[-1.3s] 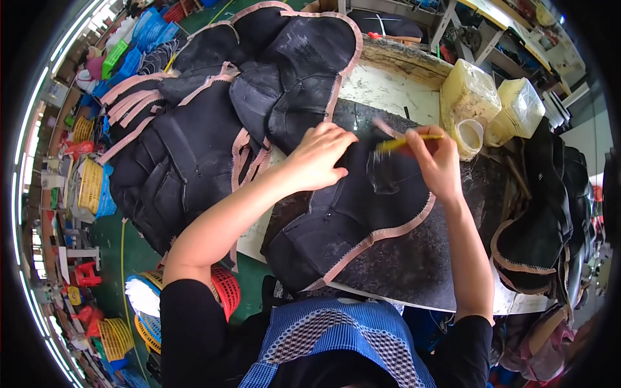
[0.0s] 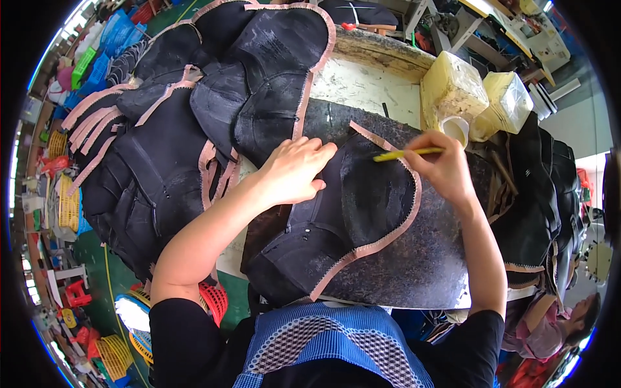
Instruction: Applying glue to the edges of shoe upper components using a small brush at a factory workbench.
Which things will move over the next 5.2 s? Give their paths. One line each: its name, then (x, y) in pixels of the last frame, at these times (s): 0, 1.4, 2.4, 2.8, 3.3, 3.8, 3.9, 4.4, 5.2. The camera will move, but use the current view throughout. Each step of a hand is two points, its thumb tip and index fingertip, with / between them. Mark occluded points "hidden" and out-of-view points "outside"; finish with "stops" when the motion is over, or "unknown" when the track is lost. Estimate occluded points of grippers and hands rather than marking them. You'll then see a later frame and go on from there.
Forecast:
yellow glue brush: (403, 153) (392, 141) (348, 161) (474, 162) (460, 157) (357, 154) (350, 177) (364, 206) (360, 213)
black fabric panel with pink trim: (340, 209) (340, 210) (326, 226) (333, 217) (331, 219) (326, 228) (324, 227) (320, 202) (316, 204)
left hand: (316, 184)/(328, 150) (313, 184)/(302, 167) (307, 192)/(318, 171) (307, 194)/(311, 171) (310, 175)/(311, 154) (308, 172)/(320, 148) (308, 168)/(321, 143) (304, 130)/(308, 112) (270, 259)/(267, 252)
right hand: (413, 158)/(414, 156) (400, 142)/(403, 147) (353, 161)/(353, 171) (489, 155)/(479, 153) (475, 139)/(462, 143) (379, 137)/(364, 139) (368, 158)/(357, 161) (394, 186)/(379, 187) (382, 186)/(370, 193)

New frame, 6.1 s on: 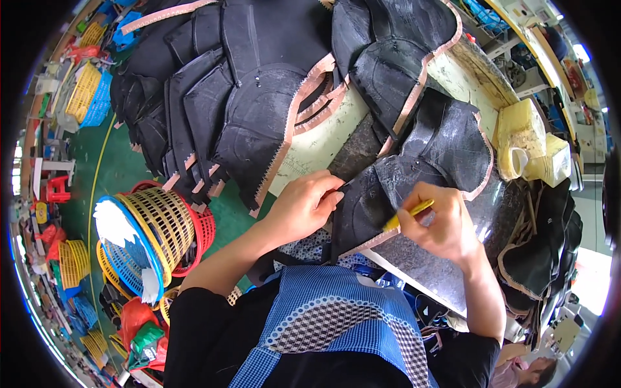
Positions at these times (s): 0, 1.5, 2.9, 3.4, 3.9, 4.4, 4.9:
yellow glue brush: (406, 215) (516, 258) (524, 180) (473, 201) (479, 187) (459, 256) (524, 169)
black fabric panel with pink trim: (412, 167) hidden (446, 65) stops
black fabric panel with pink trim: (270, 87) (270, 87) (270, 26) (399, 203) (405, 207) (408, 205) (414, 201)
right hand: (408, 210)/(413, 209) (530, 270)/(527, 256) (539, 181)/(532, 178) (499, 191)/(490, 195) (482, 193)/(480, 198) (469, 251)/(468, 252) (538, 167)/(531, 166)

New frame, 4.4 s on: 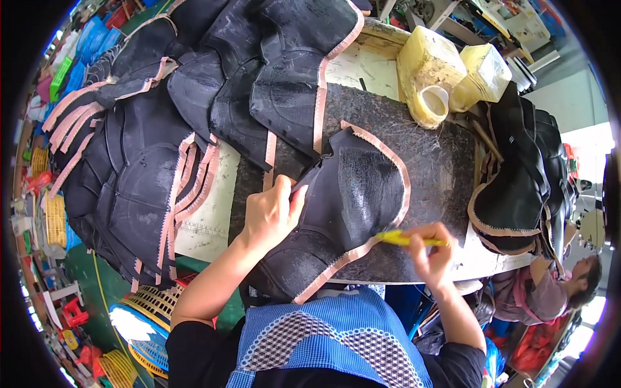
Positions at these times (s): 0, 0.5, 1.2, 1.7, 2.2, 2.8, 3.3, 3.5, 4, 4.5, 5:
yellow glue brush: (406, 239) (447, 102) (349, 142) (367, 230) (370, 156) (328, 224) (443, 103) (448, 121) (283, 241) (293, 225) (319, 272)
black fabric panel with pink trim: (330, 213) (328, 210) (320, 219) (315, 215) (317, 217) (324, 193) (320, 193) (321, 190) (311, 195) (303, 202) (300, 204)
left hand: (303, 189)/(290, 189) (304, 165)/(285, 166) (293, 157)/(293, 172) (295, 155)/(294, 168) (301, 167)/(299, 146) (302, 141)/(319, 121) (254, 221)/(241, 190) (255, 250)/(246, 235) (255, 256)/(247, 250) (253, 253)/(251, 247) (250, 255)/(251, 247)
right hand: (414, 229)/(415, 229) (462, 90)/(455, 93) (362, 144)/(352, 152) (373, 210)/(375, 211) (393, 136)/(372, 139) (341, 213)/(333, 209) (459, 90)/(451, 92) (464, 108)/(452, 110) (292, 230)/(287, 227) (299, 229)/(307, 225) (319, 268)/(322, 261)

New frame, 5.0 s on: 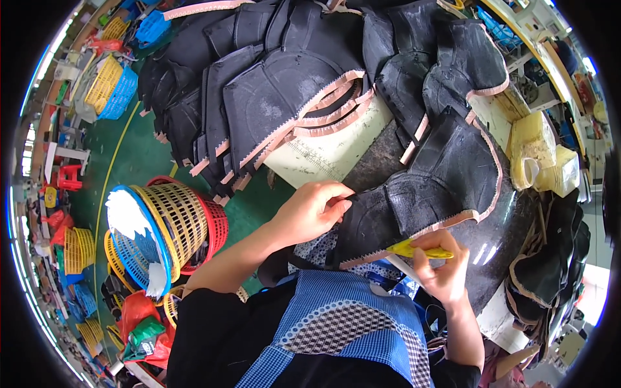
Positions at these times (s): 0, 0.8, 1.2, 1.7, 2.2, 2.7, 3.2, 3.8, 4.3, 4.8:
yellow glue brush: (415, 251) (390, 243) (388, 245) (389, 242) (387, 239) (403, 223) (377, 217) stops
left hand: (350, 207)/(351, 200) (361, 190)/(364, 180) (363, 187)/(360, 183) (364, 182)/(361, 170) (359, 178)/(360, 171) (345, 167)/(349, 159) (355, 174)/(353, 170) (356, 173)/(352, 165) (350, 174)/(349, 164) (349, 168)/(343, 166)
right hand: (418, 248)/(423, 243) (392, 257)/(397, 243) (384, 262)/(391, 248) (386, 260)/(392, 246) (384, 257)/(390, 243) (402, 233)/(408, 222) (375, 239)/(377, 226) (372, 240)/(375, 225) stops

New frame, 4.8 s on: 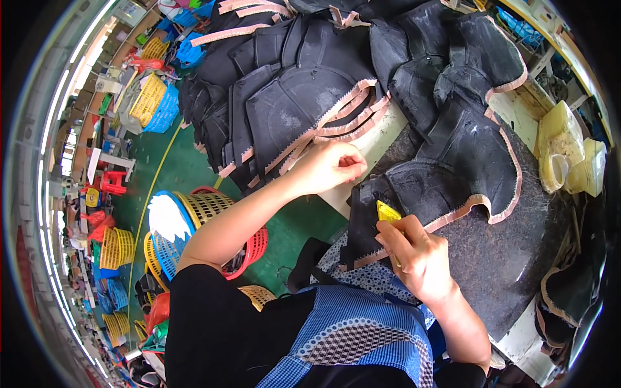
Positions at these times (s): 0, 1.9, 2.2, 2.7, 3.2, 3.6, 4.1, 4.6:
yellow glue brush: (390, 215) (432, 183) (436, 196) (536, 246) (549, 283) (553, 241) (557, 246) (572, 180)
black fabric panel with pink trim: (441, 177) (429, 191) (430, 194) (435, 188) hidden (345, 11) (357, 11) (357, 11)
black fabric panel with pink trim: (310, 87) (310, 87) (310, 87) (310, 87) (310, 87) (310, 87) (319, 99) (312, 61)
left hand: (368, 174)/(364, 173) (374, 205)/(394, 187) (380, 199)/(404, 183) (383, 128)/(398, 122) unknown
right hand: (388, 242)/(386, 226) (428, 211)/(437, 202) (444, 213)/(453, 204) (558, 264)/(545, 257) (559, 297)/(557, 283) (573, 254)/(561, 244) (575, 260)/(566, 251) (579, 177)/(576, 177)

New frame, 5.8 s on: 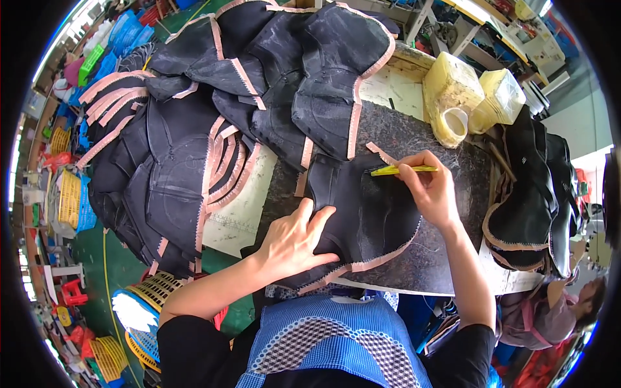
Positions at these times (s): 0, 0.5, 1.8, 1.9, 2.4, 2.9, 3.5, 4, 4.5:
yellow glue brush: (398, 170) (403, 204) (477, 131) (454, 151) (387, 164) (379, 156) (353, 171) (490, 133) (438, 159)
black fabric panel with pink trim: (351, 215) (342, 220) (351, 209) (349, 207) (345, 217) (343, 219) (340, 230) (337, 195) (342, 204)
left hand: (332, 259)/(328, 209) (328, 258)/(325, 206) (321, 183)/(312, 174) (324, 181)/(316, 173) (330, 194)/(321, 168) (325, 177)/(321, 175) (320, 178)/(326, 161) (304, 143)/(308, 124) (280, 249)/(278, 240)
right hand: (403, 173)/(407, 175) (412, 208)/(416, 212) (487, 123)/(478, 125) (467, 137)/(456, 142) (395, 158)/(391, 168) (393, 144)/(385, 156) (365, 176)/(364, 173) (498, 124)/(488, 125) (453, 140)/(439, 150)

